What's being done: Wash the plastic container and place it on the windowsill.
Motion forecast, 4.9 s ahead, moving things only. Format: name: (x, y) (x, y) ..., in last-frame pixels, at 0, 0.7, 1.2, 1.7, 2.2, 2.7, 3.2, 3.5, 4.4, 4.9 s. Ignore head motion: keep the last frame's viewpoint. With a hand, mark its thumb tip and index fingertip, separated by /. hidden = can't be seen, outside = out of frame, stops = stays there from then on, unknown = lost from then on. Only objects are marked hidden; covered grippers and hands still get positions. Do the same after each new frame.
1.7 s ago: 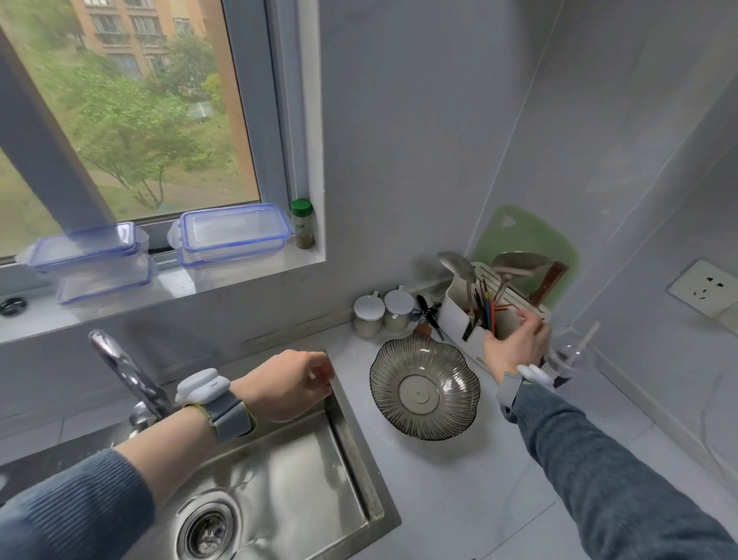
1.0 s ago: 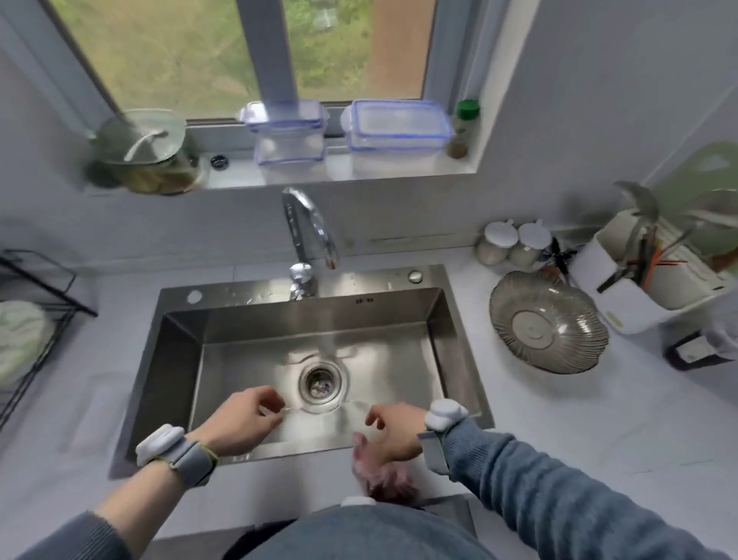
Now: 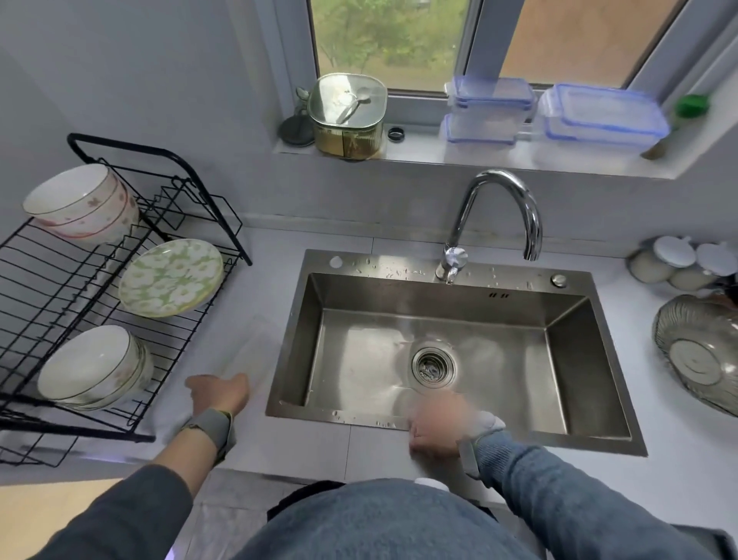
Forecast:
pink cloth: (424, 436) (423, 348) (403, 304) (378, 316) (394, 323) (382, 287) (431, 311) (430, 317) (420, 278) (416, 287)
clear plastic container: (244, 358) (309, 325) (372, 306) (392, 308) (392, 307) (371, 311) (384, 310) (394, 306) (385, 307) (379, 300)
left hand: (242, 380)/(196, 389) (281, 340)/(277, 349) (367, 321)/(351, 290) (383, 337)/(380, 289) (385, 340)/(387, 289) (371, 334)/(370, 283) (371, 329)/(367, 284) (388, 326)/(381, 285) (373, 291)/(377, 317) (366, 282)/(388, 320)
right hand: (407, 445)/(421, 410) (431, 350)/(434, 348) (396, 312)/(402, 299) (371, 322)/(370, 307) (392, 327)/(386, 314) (388, 299)/(384, 281) (434, 293)/(432, 298) (434, 288)/(429, 297) (420, 284)/(419, 277) (417, 293)/(425, 275)

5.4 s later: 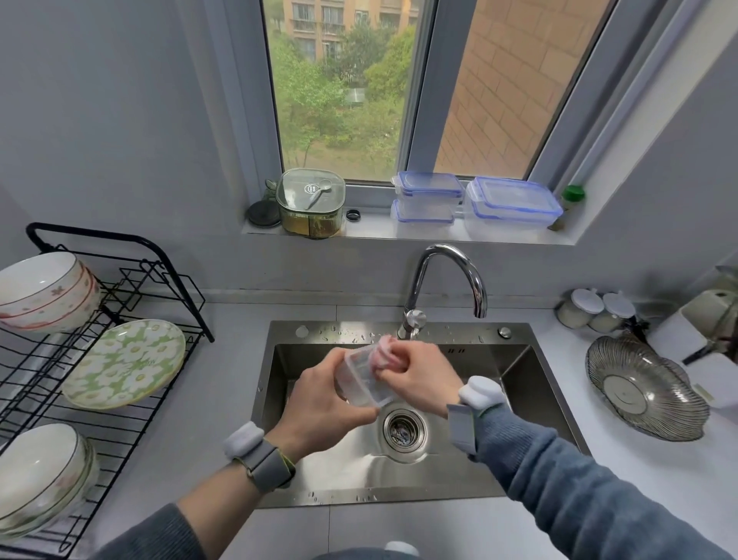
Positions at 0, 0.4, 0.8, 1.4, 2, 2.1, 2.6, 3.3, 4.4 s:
pink cloth: (386, 357) (379, 384) (392, 354) (391, 429) (379, 518) (390, 521) stops
clear plastic container: (366, 376) (362, 370) (371, 364) (338, 359) (347, 341) (347, 333) (343, 230) (350, 228) (345, 249)
blue-rimmed plastic lid: (428, 182) (428, 182) (428, 182) (428, 182) (428, 182) (428, 182) (428, 182) (421, 177) (371, 184)
left hand: (380, 412)/(363, 368) (364, 407)/(367, 349) (376, 396)/(380, 333) (348, 391)/(338, 335) (346, 369)/(334, 315) (345, 361)/(335, 309) (347, 251)/(324, 212) (351, 248)/(332, 212) (345, 271)/(321, 234)
right hand: (380, 368)/(386, 372) (354, 382)/(358, 387) (380, 358)/(379, 366) (381, 397)/(376, 412) (386, 514)/(380, 508) (387, 477)/(378, 470) (417, 219)/(409, 207) (420, 202)/(421, 181) (394, 188)/(388, 173)

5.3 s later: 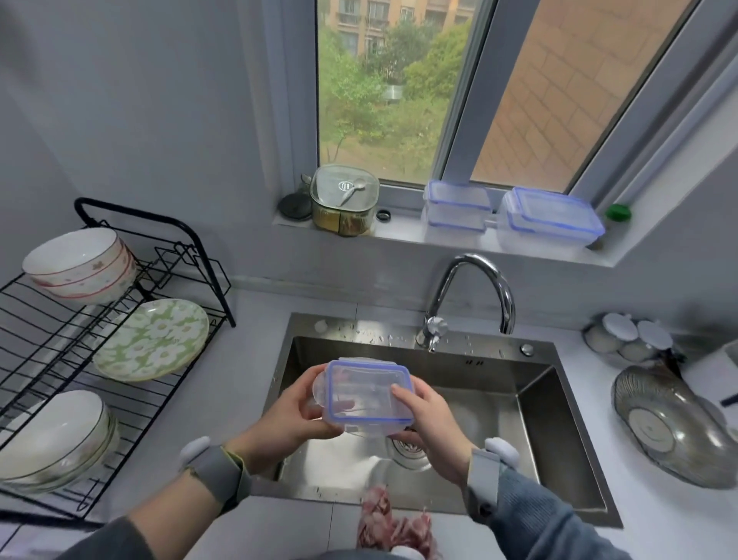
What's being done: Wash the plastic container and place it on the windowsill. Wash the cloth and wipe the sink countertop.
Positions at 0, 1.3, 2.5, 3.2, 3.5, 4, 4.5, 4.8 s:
pink cloth: (392, 528) (392, 528) hidden hidden hidden hidden (386, 528) (370, 502)
clear plastic container: (367, 401) (368, 417) (443, 213) (458, 194) (457, 192) (464, 178) stops
blue-rimmed plastic lid: (367, 391) (369, 412) (446, 204) (460, 181) (459, 179) (466, 167) stops
left hand: (344, 431)/(345, 370) (375, 465)/(371, 370) (455, 216)/(430, 192) (458, 181)/(448, 167) (460, 187)/(437, 173) (412, 280)/(429, 241) (306, 493)/(321, 456) (324, 518)/(338, 461)
right hand: (391, 387)/(392, 372) (389, 405)/(399, 383) (488, 193)/(487, 205) (491, 175)/(494, 177) (492, 167)/(498, 172) (446, 264)/(439, 258) (393, 544)/(393, 520) (374, 489)/(381, 494)

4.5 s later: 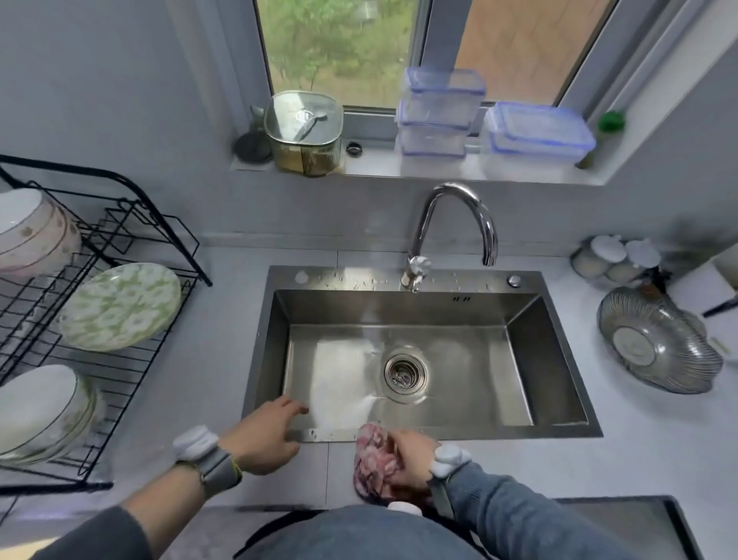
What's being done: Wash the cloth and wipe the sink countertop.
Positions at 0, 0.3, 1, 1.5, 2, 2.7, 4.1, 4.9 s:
pink cloth: (376, 462) (357, 440) (346, 335) (368, 309) (357, 321) (361, 307) (289, 275) (228, 400)
left hand: (298, 439)/(310, 403) (316, 459)/(327, 406) (320, 374)/(336, 322) (359, 320)/(360, 305) (358, 327)/(352, 333) (326, 305)/(324, 305) (225, 347)/(231, 340) (165, 433)/(186, 415)
right hand: (386, 474)/(386, 452) (364, 428)/(371, 432) (330, 359)/(329, 359) (355, 339)/(363, 334) (375, 316)/(372, 308) (373, 333)/(388, 308) (286, 299)/(282, 290) (227, 421)/(210, 411)

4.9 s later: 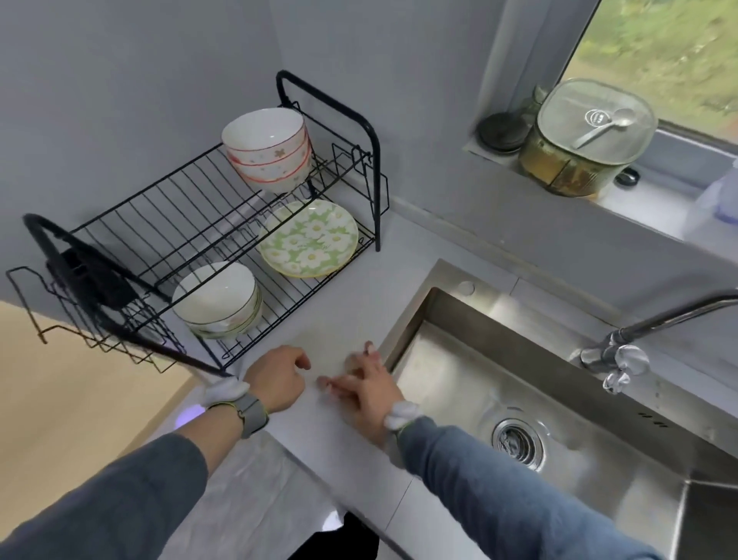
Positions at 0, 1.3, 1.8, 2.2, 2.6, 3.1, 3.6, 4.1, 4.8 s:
pink cloth: (349, 379) outside outside outside outside outside (667, 390) outside outside
left hand: (289, 373)/(310, 366) (514, 510)/(531, 508) (574, 535)/(589, 536) (669, 551)/(679, 548) (677, 503)/(685, 501) (681, 489)/(652, 469) (582, 448)/(583, 438) (573, 438)/(575, 431) (550, 477)/(556, 472)
right hand: (339, 395)/(329, 374) outside outside outside outside outside (651, 408)/(649, 385) outside/(729, 438) outside

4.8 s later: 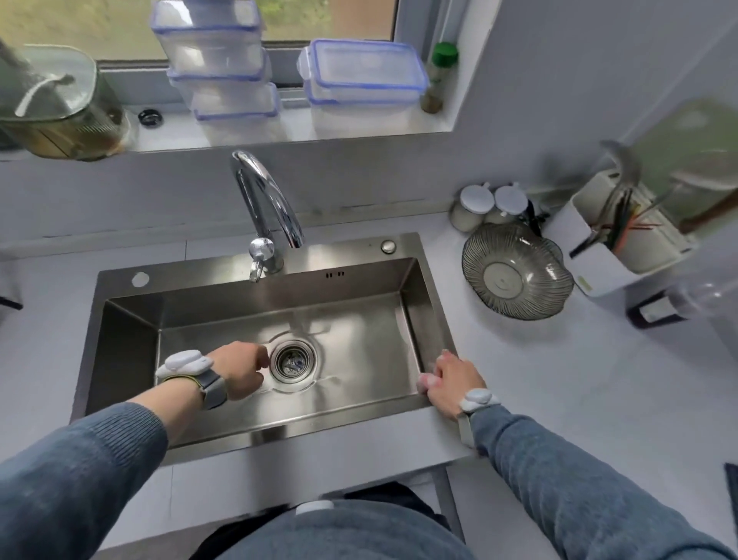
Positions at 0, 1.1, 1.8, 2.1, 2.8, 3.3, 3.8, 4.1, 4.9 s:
pink cloth: (430, 379) (164, 473) (26, 482) (31, 477) (106, 295) (248, 265) (243, 332) (251, 420) (368, 403)
left hand: (255, 371)/(268, 363) (175, 480)/(169, 459) (6, 503)/outside (36, 494)/(32, 473) (99, 300)/(95, 294) (234, 269)/(237, 255) (243, 331)/(235, 327) (246, 420)/(246, 407) (367, 411)/(357, 401)
right hand: (433, 381)/(439, 387) (169, 476)/(156, 466) (175, 423)/(166, 420) (167, 417)/(159, 416) (197, 339)/(191, 337) (256, 338)/(252, 332) (298, 361)/(293, 355) (299, 384)/(295, 377) (400, 418)/(397, 408)

